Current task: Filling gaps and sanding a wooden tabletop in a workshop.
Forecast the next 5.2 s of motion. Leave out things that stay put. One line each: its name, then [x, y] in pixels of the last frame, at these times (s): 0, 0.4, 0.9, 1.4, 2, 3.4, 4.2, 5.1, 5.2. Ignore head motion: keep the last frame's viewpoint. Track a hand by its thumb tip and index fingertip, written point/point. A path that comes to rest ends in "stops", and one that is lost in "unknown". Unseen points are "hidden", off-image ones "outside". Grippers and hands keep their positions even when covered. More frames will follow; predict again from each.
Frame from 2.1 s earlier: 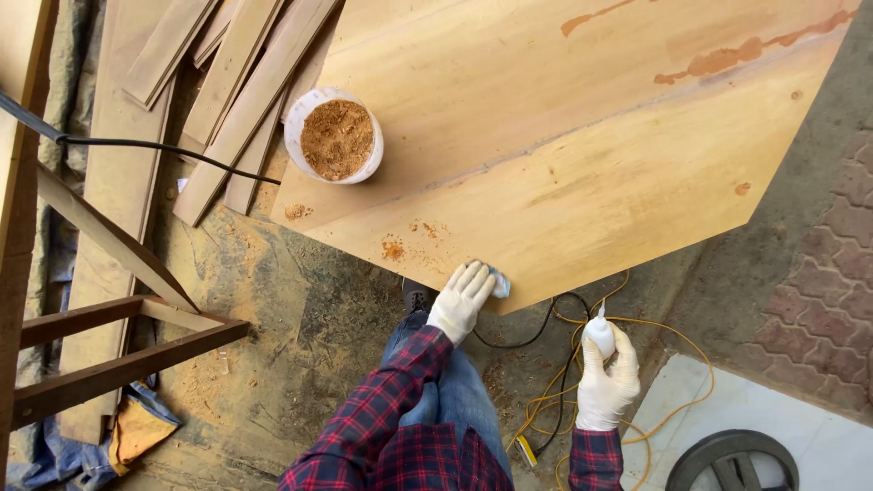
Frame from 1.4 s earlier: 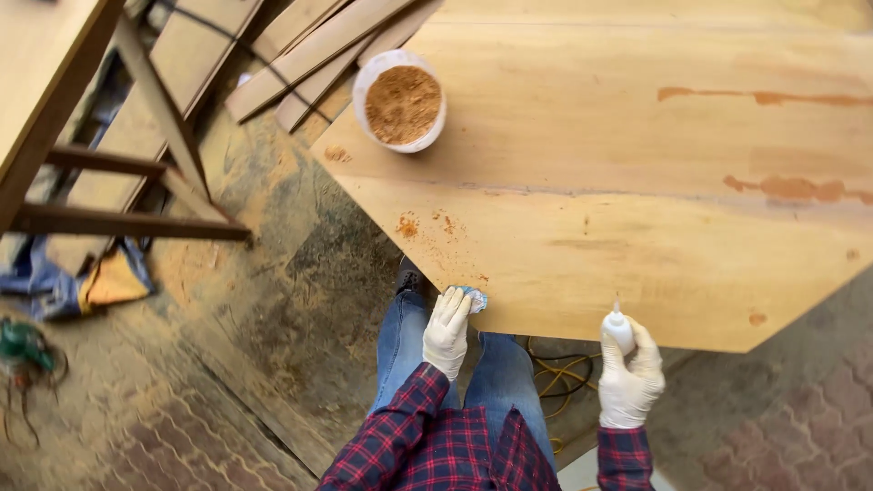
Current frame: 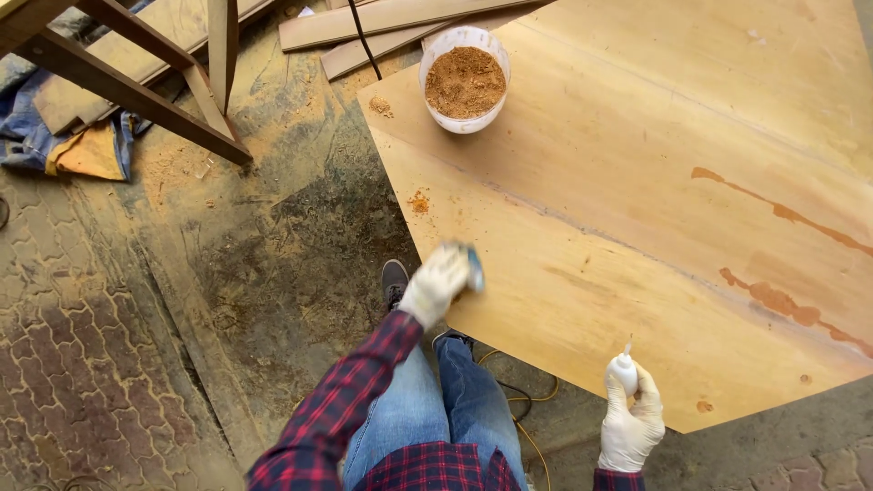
white plastic tub of sawdust: [464, 80] [464, 80] [464, 80] [464, 80] [500, 122] [762, 351] stops
small white glue bottle: [622, 372] [624, 369] [627, 376] [620, 371] [604, 454] [768, 433] [762, 432] [784, 469] [783, 477]
folded blue-grey sandpaper: [472, 267] [453, 257] [454, 299] [452, 284] [480, 162] [613, 304] [594, 305] [581, 300] [581, 300]
left hand: [456, 271]/[468, 263] [438, 259]/[451, 257] [438, 316]/[450, 294] [443, 305]/[449, 292] [475, 162]/[480, 156] [628, 323]/[644, 322] [601, 319]/[599, 315] [667, 297]/[668, 293] [666, 294]/[665, 287]
right hand: [609, 377]/[632, 363] [612, 374]/[636, 360] [614, 380]/[640, 366] [608, 375]/[633, 363] [592, 451]/[617, 453] [779, 447]/[786, 426] [776, 450]/[781, 426] [777, 476]/[805, 467] [776, 483]/[806, 477]

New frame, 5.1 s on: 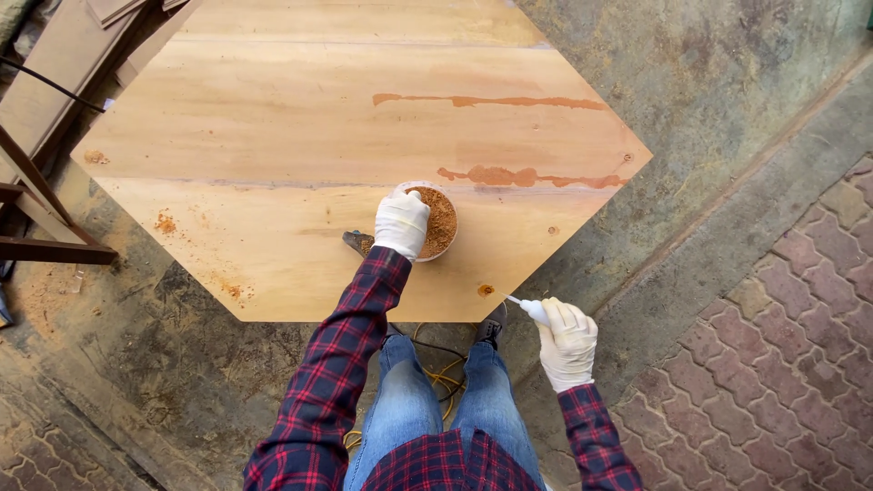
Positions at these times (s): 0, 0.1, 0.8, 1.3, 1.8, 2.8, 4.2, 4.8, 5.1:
small white glue bottle: [536, 311] [538, 318] [564, 328] [578, 338] [575, 334] [584, 247] [642, 334] [621, 326] [616, 323]
left hand: [413, 211]/[414, 208] [414, 209]/[413, 203] [490, 298]/[485, 295] [481, 295]/[484, 284] [462, 294]/[465, 287] [431, 234]/[423, 208] [553, 231]/[551, 227] [552, 237]/[550, 229] [553, 231]/[557, 214]
right hand: [538, 320]/[545, 301] [539, 326]/[548, 309] [560, 335]/[575, 320] [572, 344]/[589, 328] [569, 340]/[586, 324] [588, 257]/[594, 246] [635, 339]/[653, 327] [613, 333]/[630, 319] [607, 330]/[624, 317]

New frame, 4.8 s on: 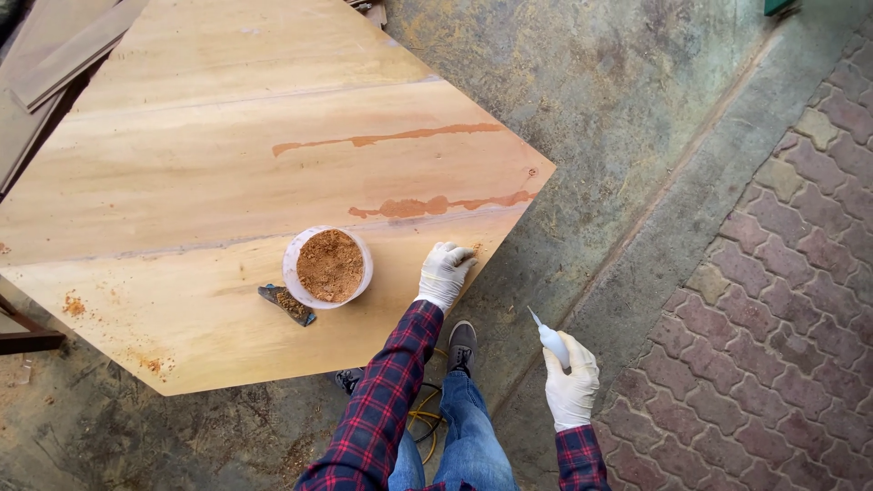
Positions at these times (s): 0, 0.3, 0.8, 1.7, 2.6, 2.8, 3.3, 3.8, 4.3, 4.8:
small white glue bottle: [552, 342] [547, 340] [522, 328] [564, 194] [588, 221] [597, 251] [601, 254] [481, 199] [325, 191] [321, 186]
left hand: [473, 262]/[470, 255] [460, 260]/[460, 242] [325, 267]/[321, 260] [337, 261]/[330, 258] [528, 172]/[523, 171] [531, 174]/[532, 170] [525, 171]/[522, 162] [326, 292]/[281, 280] [291, 341]/[267, 340] [270, 324]/[269, 318]
right hand: [546, 350]/[560, 333] [539, 348]/[553, 333] [512, 336]/[528, 323] [567, 201]/[574, 189] [584, 225]/[597, 207] [592, 254]/[606, 238] [593, 257]/[609, 243] [476, 207]/[485, 191] [317, 199]/[317, 178] [324, 380]/[328, 349]

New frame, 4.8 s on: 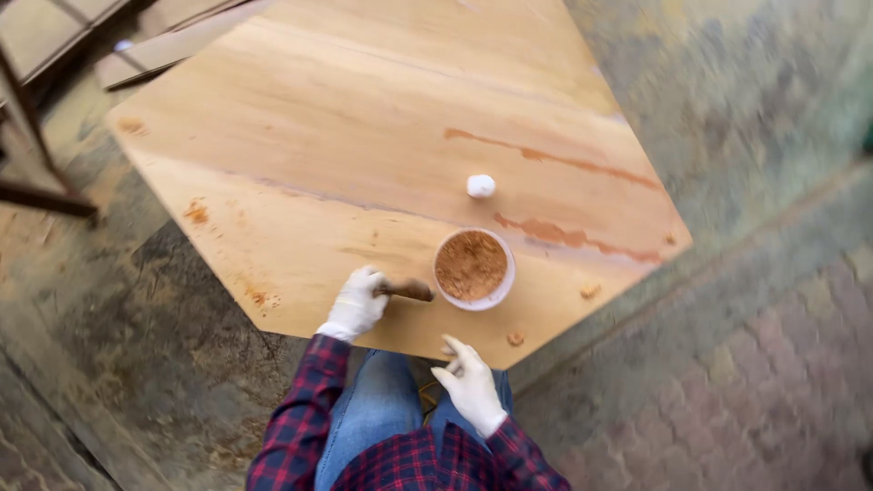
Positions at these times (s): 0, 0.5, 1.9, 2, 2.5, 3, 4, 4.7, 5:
folded blue-grey sandpaper: [406, 289] [541, 360] [590, 285] [589, 286] [586, 291] [590, 293] [607, 284] [593, 299] [632, 267]
left hand: [387, 297]/[389, 290] [418, 320]/[407, 303] [428, 287]/[391, 271] [428, 290]/[391, 274] stops
right hand: [436, 371]/[442, 341] [538, 373]/[545, 365] [595, 294]/[591, 280] [599, 292]/[593, 281] [592, 302]/[590, 285] [590, 317]/[595, 295] [613, 297]/[617, 277] [597, 320]/[590, 298] [630, 286]/[635, 265]

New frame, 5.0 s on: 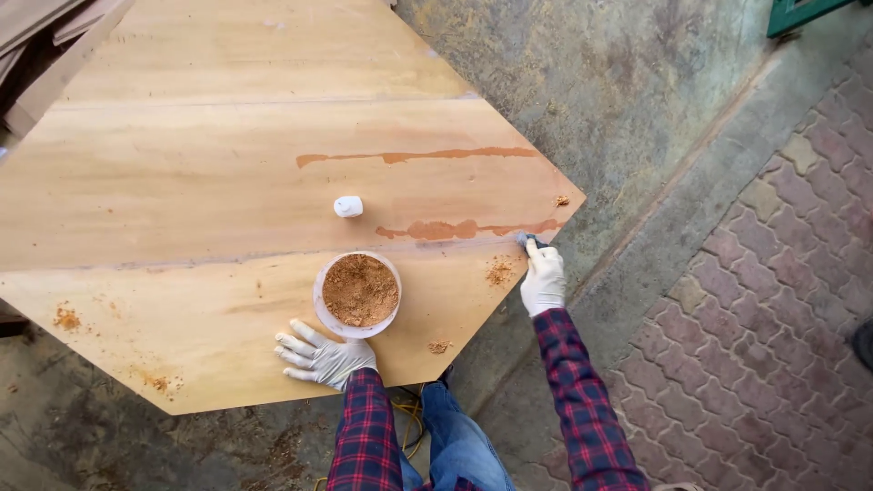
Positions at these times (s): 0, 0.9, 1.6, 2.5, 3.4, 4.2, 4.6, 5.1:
folded blue-grey sandpaper: [529, 241] [512, 260] [495, 277] [476, 311] [482, 291] [479, 319] [503, 265] [493, 292]
right hand: [533, 260]/[531, 239] [515, 279]/[511, 262] [496, 282]/[489, 273] [474, 320]/[463, 308] [487, 305]/[478, 292] [480, 334]/[471, 318] [510, 281]/[502, 266] [507, 305]/[495, 285]

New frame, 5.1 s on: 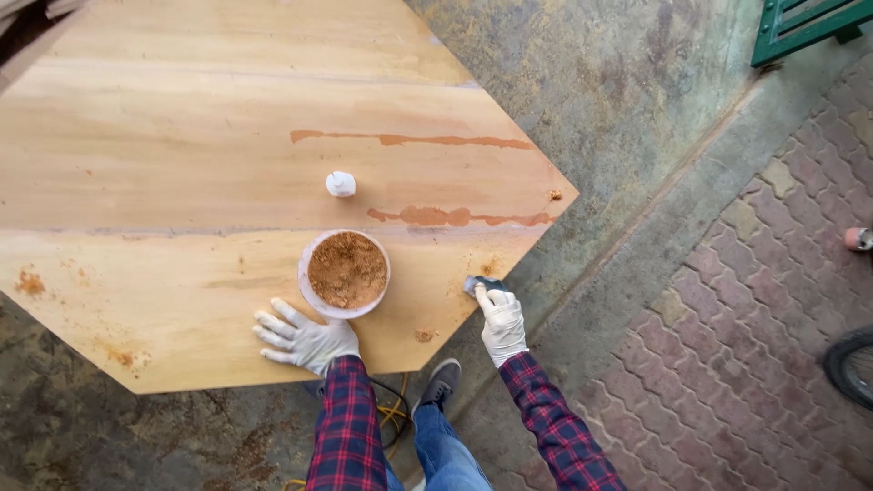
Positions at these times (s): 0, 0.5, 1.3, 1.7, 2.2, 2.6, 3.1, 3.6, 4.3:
folded blue-grey sandpaper: [482, 285] [471, 290] [466, 306] [490, 257] [484, 288] [488, 286] [478, 286] [484, 260] [477, 268]
right hand: [495, 299]/[484, 278] [481, 305]/[470, 290] [473, 320]/[463, 306] [500, 270]/[492, 255] [489, 299]/[482, 287] [491, 293]/[479, 285] [484, 281]/[478, 270] [497, 283]/[487, 266] [483, 278]/[478, 265]

